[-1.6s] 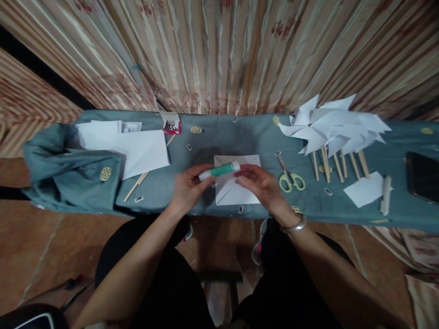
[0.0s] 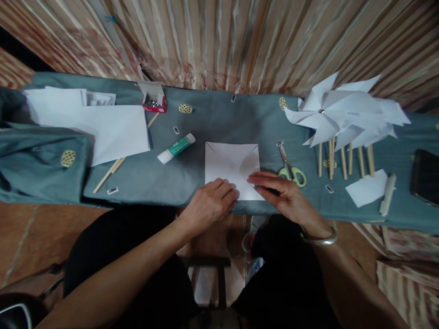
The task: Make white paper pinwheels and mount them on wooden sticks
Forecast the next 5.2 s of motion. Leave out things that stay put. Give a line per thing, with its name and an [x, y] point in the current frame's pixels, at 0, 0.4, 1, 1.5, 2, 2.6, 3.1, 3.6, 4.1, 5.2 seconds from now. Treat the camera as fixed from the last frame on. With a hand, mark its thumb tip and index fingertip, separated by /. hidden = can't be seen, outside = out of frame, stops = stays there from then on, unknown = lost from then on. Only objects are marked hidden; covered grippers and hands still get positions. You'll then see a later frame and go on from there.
right hand: [257, 189]/[246, 182] [257, 193]/[248, 190] [244, 180]/[241, 181] [242, 177]/[243, 180] [240, 177]/[244, 181] [240, 177]/[243, 180] [240, 177]/[243, 179] [239, 176]/[242, 179] [241, 177]/[234, 177] [240, 182]/[228, 175]

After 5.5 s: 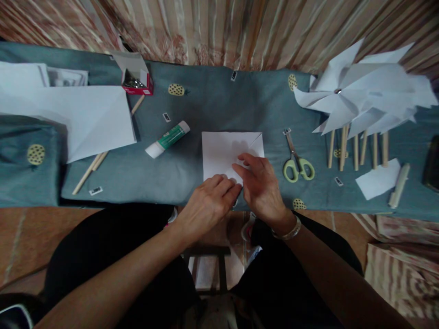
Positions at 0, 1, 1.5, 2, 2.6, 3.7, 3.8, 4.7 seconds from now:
white paper square with diagonal slits: [233, 162] [235, 161] [235, 164] [232, 168] stops
left hand: [236, 198]/[238, 191] [236, 197]/[241, 188] [203, 173]/[215, 169] [234, 204]/[237, 197] [230, 203]/[232, 199] [231, 208]/[241, 198] stops
right hand: [242, 178]/[228, 170] [257, 145]/[246, 127] [266, 171]/[262, 160] [263, 179]/[262, 167] [263, 192]/[258, 187] [243, 178]/[238, 183] [242, 178]/[238, 182] [239, 178]/[238, 180]

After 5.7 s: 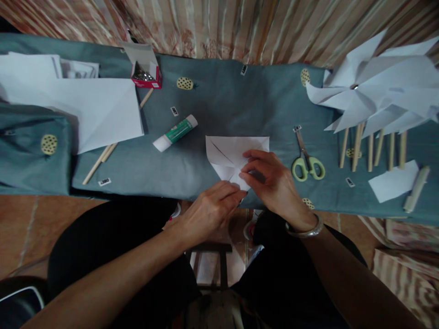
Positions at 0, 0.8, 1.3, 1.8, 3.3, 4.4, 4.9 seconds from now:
left hand: [237, 205]/[248, 196] [237, 203]/[248, 197] [236, 204]/[249, 198] [238, 204]/[241, 203] [210, 181]/[221, 176] [215, 172]/[218, 169] [216, 172]/[219, 170]
right hand: [244, 173]/[243, 176] [246, 181]/[230, 175] [246, 183]/[231, 173] [239, 186]/[226, 170] [249, 187]/[244, 180] [241, 177]/[234, 178] [237, 180]/[229, 169]

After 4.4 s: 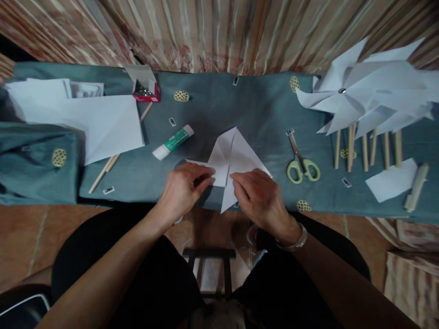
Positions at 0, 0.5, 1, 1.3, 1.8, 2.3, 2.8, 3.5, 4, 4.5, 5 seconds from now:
left hand: [212, 178]/[215, 174] [213, 178]/[216, 176] [213, 178]/[216, 176] [213, 178]/[217, 177] [215, 178]/[218, 176] [221, 183]/[226, 176] [222, 184]/[225, 179] [221, 183]/[224, 179] [221, 183]/[224, 179] [232, 200]/[232, 185] [220, 192]/[225, 183]
right hand: [237, 182]/[231, 183] [233, 185]/[225, 174] [232, 183]/[225, 170] [232, 181]/[225, 169] [232, 182]/[226, 173] [230, 183]/[226, 171] [227, 181]/[224, 177] [229, 177]/[224, 170] [253, 165]/[246, 151] [264, 176]/[258, 161] [265, 180]/[259, 165]

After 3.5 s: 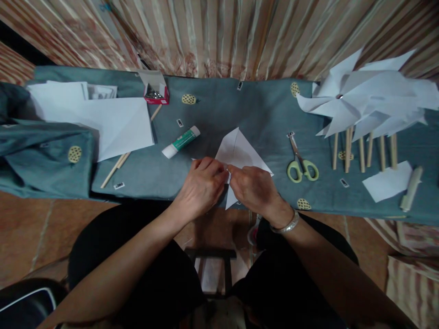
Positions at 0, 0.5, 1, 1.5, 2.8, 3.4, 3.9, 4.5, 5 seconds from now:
white paper square with diagonal slits: [234, 164] [235, 167] [236, 170] [235, 170] [230, 168] [228, 167] [229, 165] [224, 164] [223, 162]
left hand: [225, 180]/[228, 176] [226, 179]/[228, 176] [236, 195]/[236, 182] [224, 187]/[230, 179] [218, 195]/[223, 197] [222, 193]/[234, 191] [224, 189]/[227, 189] [223, 200]/[233, 189] [222, 200]/[229, 186]
right hand: [233, 174]/[228, 168] [255, 163]/[249, 150] [266, 173]/[260, 159] [267, 177]/[261, 163] [248, 206]/[244, 184] [246, 199]/[238, 188] [246, 187]/[238, 183] [234, 168]/[232, 170] [229, 163]/[227, 166]

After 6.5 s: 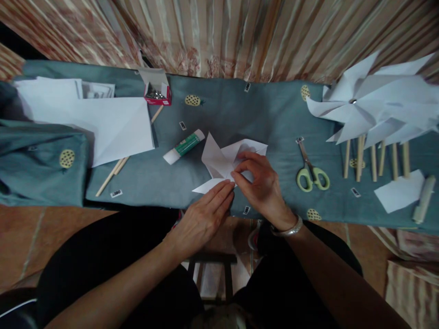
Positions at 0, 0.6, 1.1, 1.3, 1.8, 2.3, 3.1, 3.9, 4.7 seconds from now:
right hand: [235, 172]/[235, 176] [236, 172]/[230, 176] [237, 174]/[228, 170] [237, 174]/[228, 168] [237, 176]/[228, 168] [241, 175]/[227, 168] [239, 178]/[227, 168] stops

